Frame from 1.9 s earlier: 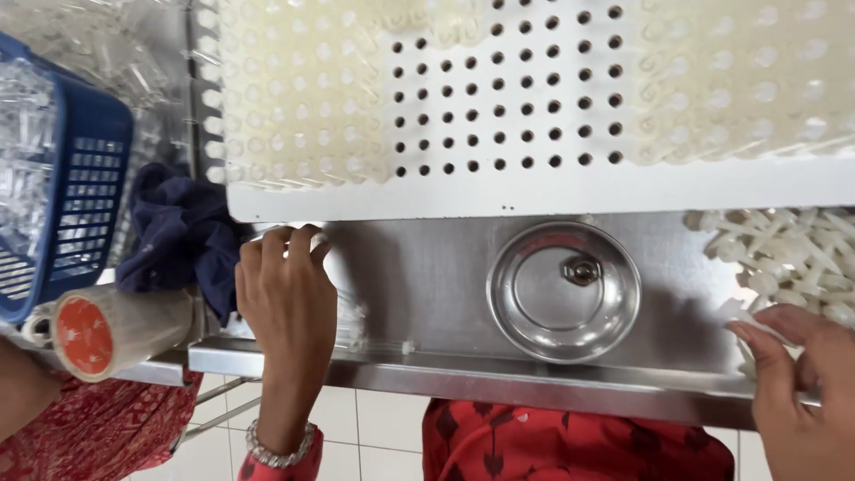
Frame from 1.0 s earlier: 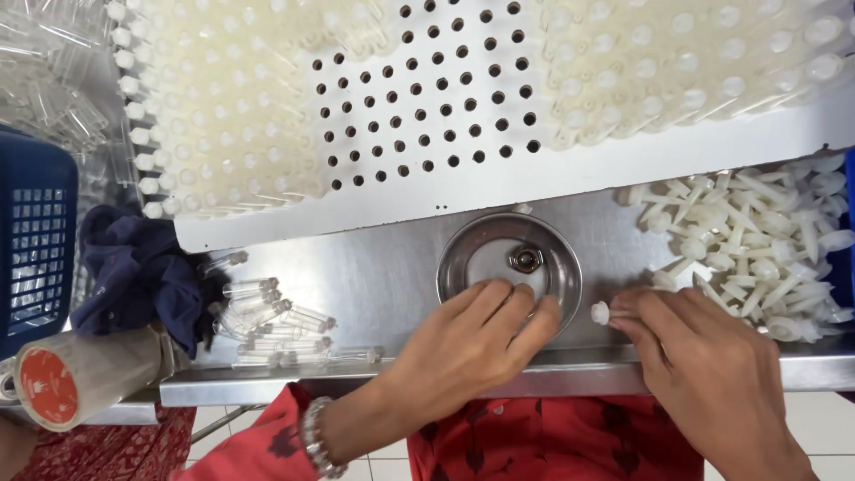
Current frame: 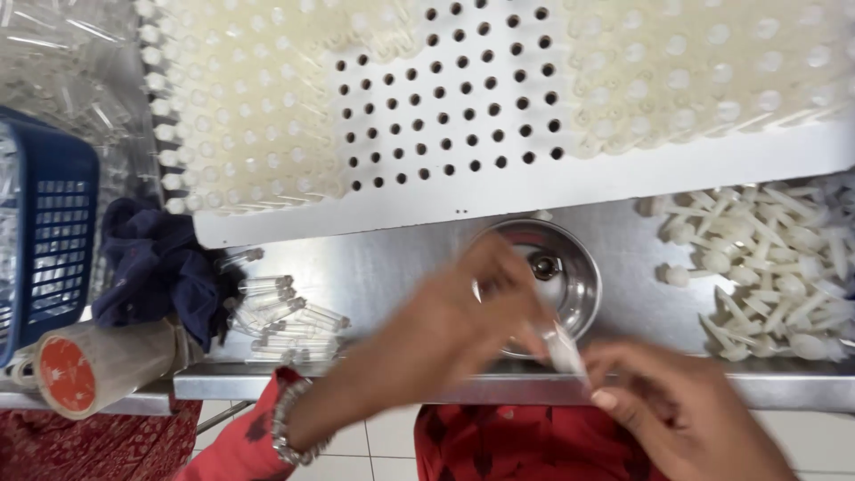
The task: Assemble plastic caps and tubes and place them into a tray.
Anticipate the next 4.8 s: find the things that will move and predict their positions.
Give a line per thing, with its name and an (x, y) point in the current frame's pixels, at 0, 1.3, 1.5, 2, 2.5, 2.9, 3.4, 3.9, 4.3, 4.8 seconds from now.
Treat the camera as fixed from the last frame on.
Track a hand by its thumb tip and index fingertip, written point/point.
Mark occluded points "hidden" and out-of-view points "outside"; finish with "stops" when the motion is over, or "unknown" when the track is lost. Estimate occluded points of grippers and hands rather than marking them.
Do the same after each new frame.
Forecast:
white plastic cap with stem: hidden (648, 298) (654, 324) (636, 335) (572, 399) (591, 384) (561, 346) hidden hidden hidden
clear plastic tube: hidden hidden hidden hidden (573, 359) (565, 391) (542, 330) hidden hidden hidden
white plastic cap with stem: hidden hidden hidden hidden hidden hidden hidden (687, 247) (682, 255) (655, 302)
clear plastic tube: hidden hidden hidden hidden hidden hidden hidden (363, 312) (360, 291) hidden
left hand: (504, 312)/(527, 313) (389, 266)/(378, 239) (458, 248)/(479, 218) (550, 302)/(580, 272) (555, 380)/(535, 373) (572, 418)/(539, 403) (507, 300)/(504, 291) (351, 82)/(347, 39) (341, 310)/(368, 282) (446, 234)/(450, 199)
right hand: (602, 378)/(610, 381) (660, 306)/(669, 293) (670, 330)/(676, 311) (649, 350)/(641, 330) (623, 392)/(595, 375) (642, 393)/(609, 364) (611, 366)/(606, 362) (705, 264)/(724, 254) (707, 277)/(716, 274) (663, 307)/(669, 298)

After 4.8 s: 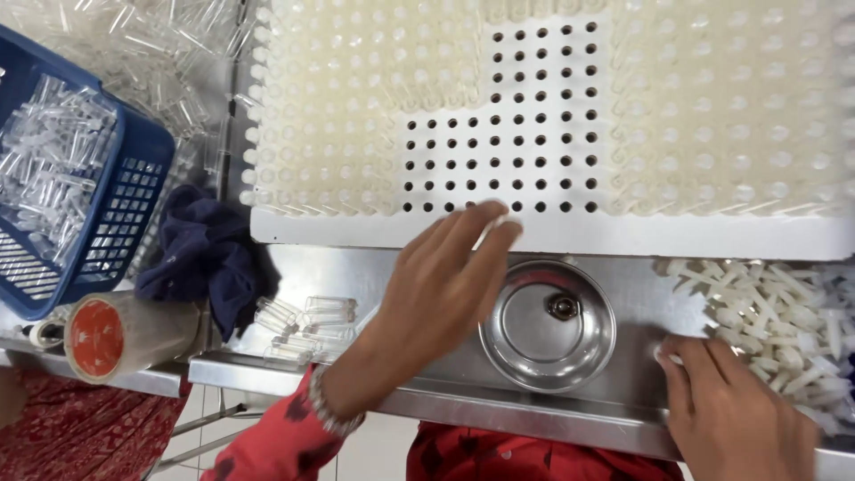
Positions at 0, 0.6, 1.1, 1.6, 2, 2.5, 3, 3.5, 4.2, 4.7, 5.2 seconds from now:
white plastic cap with stem: (665, 354) (650, 366) (616, 378) (593, 396) (478, 96) hidden hidden hidden hidden hidden hidden
white plastic cap with stem: hidden hidden hidden hidden (689, 276) (695, 323) (731, 385) (635, 365) (596, 424) hidden hidden
clear plastic tube: hidden (393, 313) (393, 313) (393, 313) (393, 313) (414, 302) (488, 320) (584, 344) (584, 405) hidden hidden
left hand: (495, 257)/(508, 226) (560, 363)/(597, 350) (604, 383)/(579, 363) (546, 362)/(572, 371) (470, 102)/(485, 89) (411, 310)/(401, 296) (522, 341)/(557, 317) (565, 352)/(579, 344) (547, 392)/(574, 406) (446, 105)/(461, 94) (334, 302)/(350, 279)
right hand: (673, 359)/(679, 353) (666, 378)/(670, 355) (645, 388)/(635, 363) (603, 403)/(596, 411) (703, 293)/(718, 273) (720, 329)/(725, 314) (727, 381)/(694, 381) (650, 377)/(651, 355) (593, 433)/(591, 456) (711, 348)/(722, 335) (714, 345)/(729, 343)

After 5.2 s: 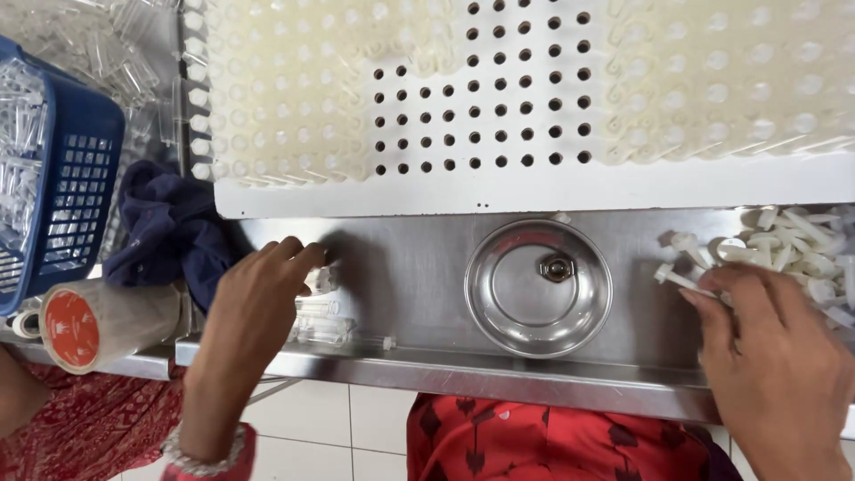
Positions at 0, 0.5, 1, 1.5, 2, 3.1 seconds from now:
white plastic cap with stem: (676, 278) (683, 319) (633, 338) (593, 364) (575, 391) hidden
clear plastic tube: hidden hidden hidden (558, 363) (544, 372) hidden
left hand: (298, 283)/(313, 257) (376, 283)/(413, 257) (526, 306)/(576, 282) (542, 369)/(543, 361) (527, 361)/(549, 362) (353, 126)/(380, 101)
right hand: (700, 296)/(716, 292) (681, 317)/(681, 309) (637, 343)/(638, 324) (620, 379)/(596, 355) (582, 406)/(577, 411) (660, 299)/(677, 277)

